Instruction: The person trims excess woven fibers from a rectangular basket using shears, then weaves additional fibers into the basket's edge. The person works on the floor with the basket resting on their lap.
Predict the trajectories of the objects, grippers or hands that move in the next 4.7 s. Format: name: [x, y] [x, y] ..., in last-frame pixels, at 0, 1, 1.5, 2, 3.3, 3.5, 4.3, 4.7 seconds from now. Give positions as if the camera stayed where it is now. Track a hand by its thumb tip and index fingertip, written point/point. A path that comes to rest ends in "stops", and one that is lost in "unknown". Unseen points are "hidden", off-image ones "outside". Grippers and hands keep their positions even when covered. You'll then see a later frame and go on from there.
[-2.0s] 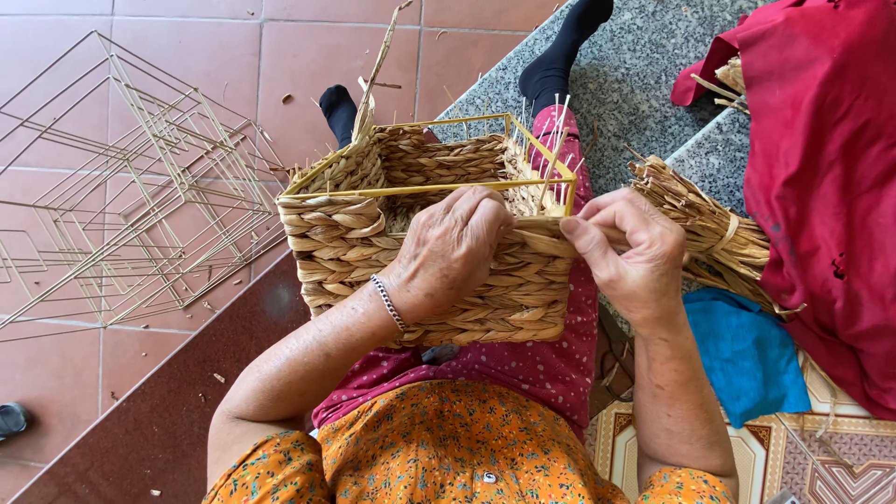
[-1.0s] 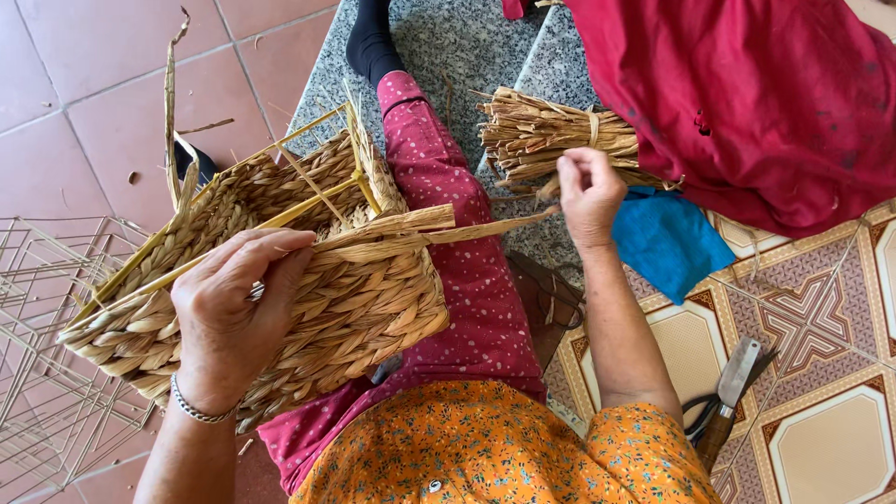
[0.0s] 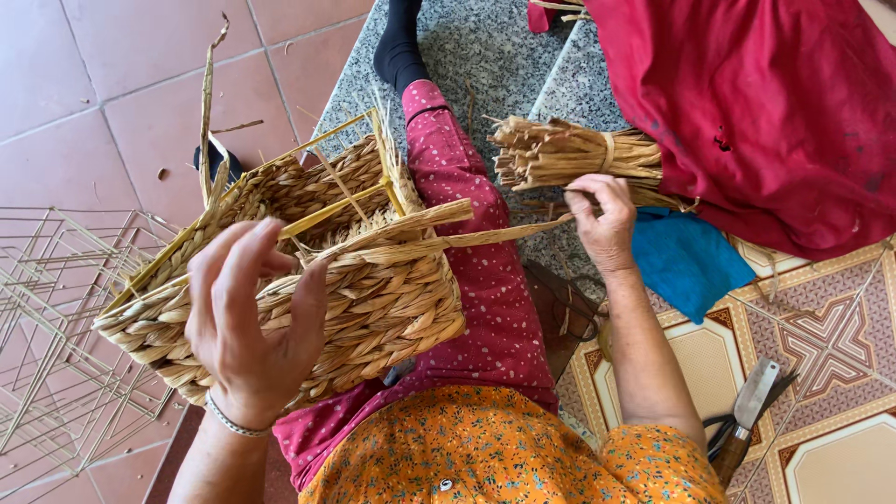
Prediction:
rectangular woven basket: [294, 273] [286, 266] [286, 266] [286, 266] [279, 293] [280, 288] [269, 292] [271, 291]
long dried fiber strand: hidden [548, 192] [565, 190] [440, 289] [398, 271] [439, 183] [464, 179] [397, 183]
dried fiber strand with tapered tail: [497, 235] hidden hidden [452, 234] hidden hidden hidden hidden
left hand: [323, 260]/[283, 231] [517, 212]/[517, 196] [531, 226]/[518, 223] [319, 415]/[299, 424] [308, 256]/[303, 243] [312, 243]/[289, 201] [333, 277]/[326, 238] [334, 256]/[314, 225]
right hand: [571, 189]/[575, 185] [546, 199]/[560, 194] [574, 196]/[583, 147] [590, 167]/[597, 135] [402, 272]/[407, 260] [397, 236]/[402, 233] [370, 237]/[359, 241] [405, 193]/[408, 153]

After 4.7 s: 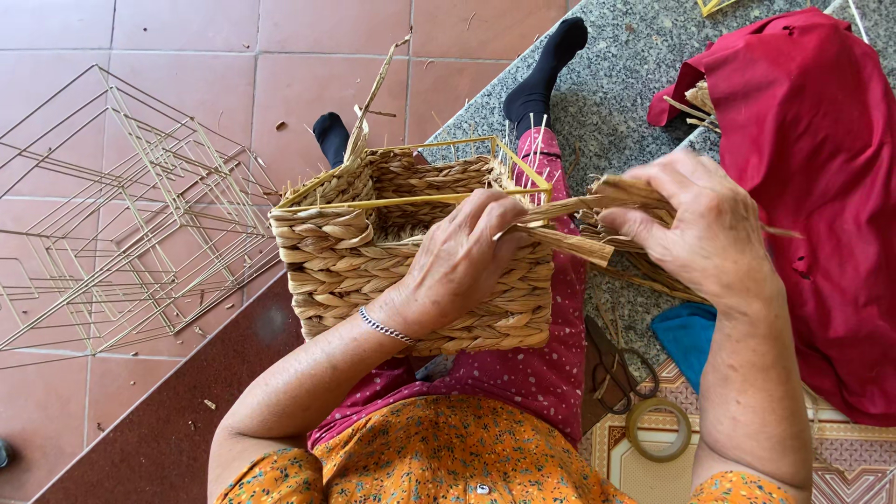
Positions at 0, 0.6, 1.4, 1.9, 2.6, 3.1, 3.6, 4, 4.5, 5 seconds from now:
long dried fiber strand: [616, 200] [534, 235] [579, 237] [579, 227] [597, 296] [609, 295] stops
left hand: [516, 239]/[520, 207] [513, 270]/[519, 253] [523, 228]/[549, 181] [541, 237]/[539, 219] [552, 269]/[530, 237] [452, 255]/[461, 242] [471, 247]/[463, 212] [535, 204]/[516, 196] [543, 212]/[530, 205] [559, 209]/[541, 204]
right hand: [610, 211]/[624, 180] [539, 237]/[561, 223] [586, 292]/[584, 247] [572, 244]/[579, 228] [554, 228]/[559, 216] [567, 224]/[589, 220] [603, 259]/[632, 267] [569, 226]/[564, 237] [582, 251]/[575, 277] [580, 250]/[578, 273]

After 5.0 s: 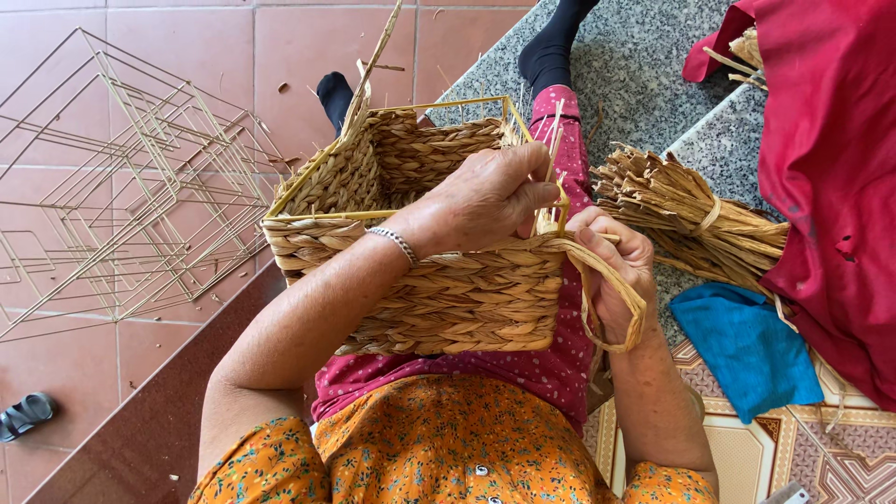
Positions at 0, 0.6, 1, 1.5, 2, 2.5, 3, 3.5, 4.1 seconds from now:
rectangular woven basket: [416, 232] [412, 219] [412, 219] [414, 214] [415, 213] [421, 211] [413, 227] stops
long dried fiber strand: [619, 286] [619, 286] [610, 301] [603, 297] [608, 301] [610, 299] [603, 305] stops
left hand: [558, 188]/[539, 181] [532, 226]/[553, 197] [521, 273]/[560, 236] [550, 225]/[563, 199] [555, 230]/[566, 220] [574, 229]/[580, 214] [634, 242]/[637, 230] [633, 214]/[642, 201] [593, 203]/[604, 183]
right hand: [583, 231]/[580, 256] [592, 228]/[577, 241] [594, 231]/[578, 247] [588, 280]/[576, 291] [655, 196]/[662, 186] [655, 202]/[653, 195] [639, 199]/[642, 202] [659, 219]/[676, 221] [659, 248]/[694, 200]

